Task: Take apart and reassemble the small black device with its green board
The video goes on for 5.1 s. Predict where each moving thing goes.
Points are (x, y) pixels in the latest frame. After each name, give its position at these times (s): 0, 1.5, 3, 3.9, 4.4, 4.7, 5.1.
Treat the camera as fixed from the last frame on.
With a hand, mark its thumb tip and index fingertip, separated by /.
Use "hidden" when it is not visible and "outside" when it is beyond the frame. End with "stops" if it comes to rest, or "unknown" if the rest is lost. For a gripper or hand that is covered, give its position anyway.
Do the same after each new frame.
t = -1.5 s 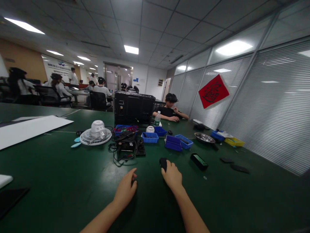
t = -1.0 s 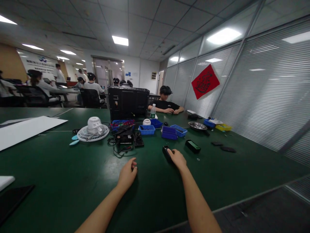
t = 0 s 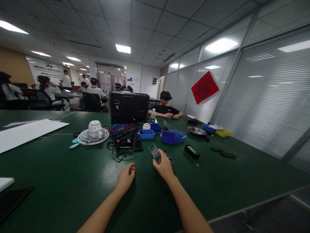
small black device casing: (155, 153) (148, 162) (150, 162) (148, 160) (149, 162) (142, 162) (139, 164)
green circuit board: (169, 158) (164, 156) (153, 154) (150, 159) (150, 161) (142, 162) (139, 163)
left hand: (133, 171)/(135, 165) (147, 171)/(148, 165) (148, 171)/(149, 165) (147, 170)/(149, 167) (146, 167)/(146, 161) (146, 167)/(141, 158) (139, 171)/(138, 160)
right hand: (156, 159)/(159, 149) (165, 161)/(166, 155) (154, 154)/(156, 151) (149, 161)/(152, 158) (155, 158)/(152, 163) (148, 162)/(145, 166) (151, 160)/(149, 164)

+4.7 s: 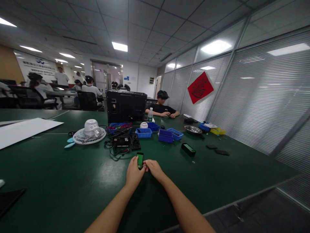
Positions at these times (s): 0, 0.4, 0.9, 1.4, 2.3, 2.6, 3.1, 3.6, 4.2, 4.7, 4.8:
small black device casing: (140, 161) (137, 162) (115, 166) (71, 169) (76, 169) (86, 168) (114, 170) (129, 165) (136, 163) (142, 160) (146, 159)
green circuit board: (140, 160) (137, 161) (114, 166) (69, 168) (75, 167) (85, 167) (113, 169) (129, 164) (137, 162) (143, 158) (147, 158)
left hand: (144, 165)/(139, 157) (137, 169)/(136, 159) (113, 173)/(112, 162) (72, 173)/(67, 166) (80, 170)/(61, 162) (89, 171)/(76, 164) (117, 175)/(109, 165) (133, 172)/(126, 161) (134, 177)/(135, 167) (136, 179)/(140, 173) (136, 179)/(139, 173)
right hand: (146, 160)/(143, 164) (149, 159)/(147, 162) (149, 159)/(148, 164) (149, 159)/(148, 164) (147, 160)/(148, 165) (147, 160)/(148, 165) (147, 161)/(148, 165) (147, 161)/(148, 165) (138, 166)/(141, 161) (143, 164)/(147, 162) (146, 162)/(151, 161)

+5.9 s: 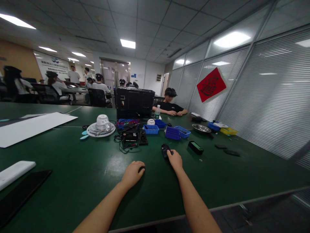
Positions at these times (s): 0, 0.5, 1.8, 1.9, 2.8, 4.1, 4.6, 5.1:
small black device casing: (166, 151) (171, 150) (153, 155) stops
green circuit board: hidden hidden hidden (171, 153) (164, 152) (163, 146) (158, 149) (158, 150)
left hand: (143, 169)/(146, 167) (143, 169)/(146, 167) (149, 164)/(148, 153) (152, 164)/(151, 153) (153, 162)/(154, 160) (156, 163)/(157, 157) (155, 163)/(152, 153) (155, 163)/(152, 153)
right hand: (168, 150)/(170, 151) (169, 152)/(175, 153) (169, 150)/(166, 148) (179, 148)/(176, 148) (168, 151)/(171, 151) (163, 149)/(165, 150) (158, 152)/(161, 152) (157, 154)/(161, 154)

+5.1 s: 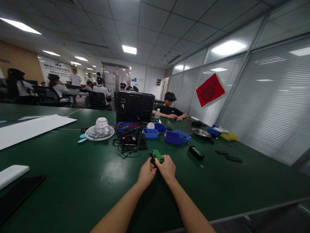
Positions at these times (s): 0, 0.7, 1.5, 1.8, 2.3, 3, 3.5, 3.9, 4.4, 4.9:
small black device casing: (155, 160) (155, 159) (149, 161) (148, 162) (122, 165) (89, 161) (87, 162) (84, 158) (76, 159) (88, 160)
green circuit board: (157, 155) (156, 158) (149, 160) (148, 162) (121, 163) hidden hidden hidden hidden (87, 159)
left hand: (155, 169)/(152, 158) (154, 168)/(155, 162) (151, 165)/(147, 157) (147, 169)/(145, 160) (121, 171)/(117, 162) (87, 160)/(82, 161) (85, 159)/(76, 160) (75, 158)/(69, 161) (79, 160)/(69, 155) (90, 163)/(84, 157)
right hand: (157, 159)/(161, 159) (154, 161)/(159, 157) (154, 161)/(152, 156) (158, 158)/(157, 156) (158, 160)/(156, 158) (157, 161)/(155, 160) stops

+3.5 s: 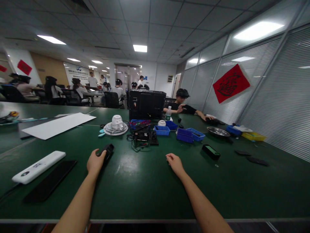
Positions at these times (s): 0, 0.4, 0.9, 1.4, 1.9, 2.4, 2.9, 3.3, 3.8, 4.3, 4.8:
small black device casing: (107, 153) (104, 149) (99, 150) (108, 151) (109, 151) (102, 153) (104, 152) (101, 152) (99, 153) (108, 151) (118, 152)
left hand: (105, 150)/(99, 150) (98, 149)/(93, 151) (101, 151)/(93, 146) (109, 154)/(104, 149) (111, 154)/(107, 150) (98, 151)/(95, 151) (101, 150)/(96, 151) (94, 151)/(93, 156) (92, 150)/(90, 155) (107, 157)/(103, 155) (119, 160)/(119, 150)

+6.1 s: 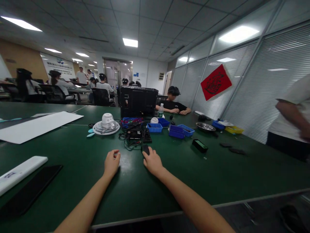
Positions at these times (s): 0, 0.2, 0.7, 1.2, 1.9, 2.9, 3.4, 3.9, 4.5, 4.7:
small black device casing: (145, 151) (157, 151) (168, 151) (169, 150) (175, 150) (171, 146) (157, 152) (159, 154) stops
green circuit board: hidden hidden (169, 150) hidden hidden hidden (181, 152) (179, 149) stops
left hand: (119, 153)/(119, 152) (119, 154)/(119, 153) (120, 155)/(120, 154) (120, 155)/(120, 154) (120, 155)/(120, 154) (157, 158)/(158, 154) (154, 160)/(154, 149) (160, 163)/(159, 152) (160, 162)/(159, 157) (161, 162)/(159, 157)
right hand: (145, 160)/(143, 153) (157, 158)/(156, 151) (169, 151)/(170, 148) (173, 149)/(173, 151) (178, 149)/(179, 148) (176, 151)/(175, 142) (159, 159)/(156, 150) (178, 148)/(182, 145) (184, 148)/(182, 149) (184, 148)/(183, 148)

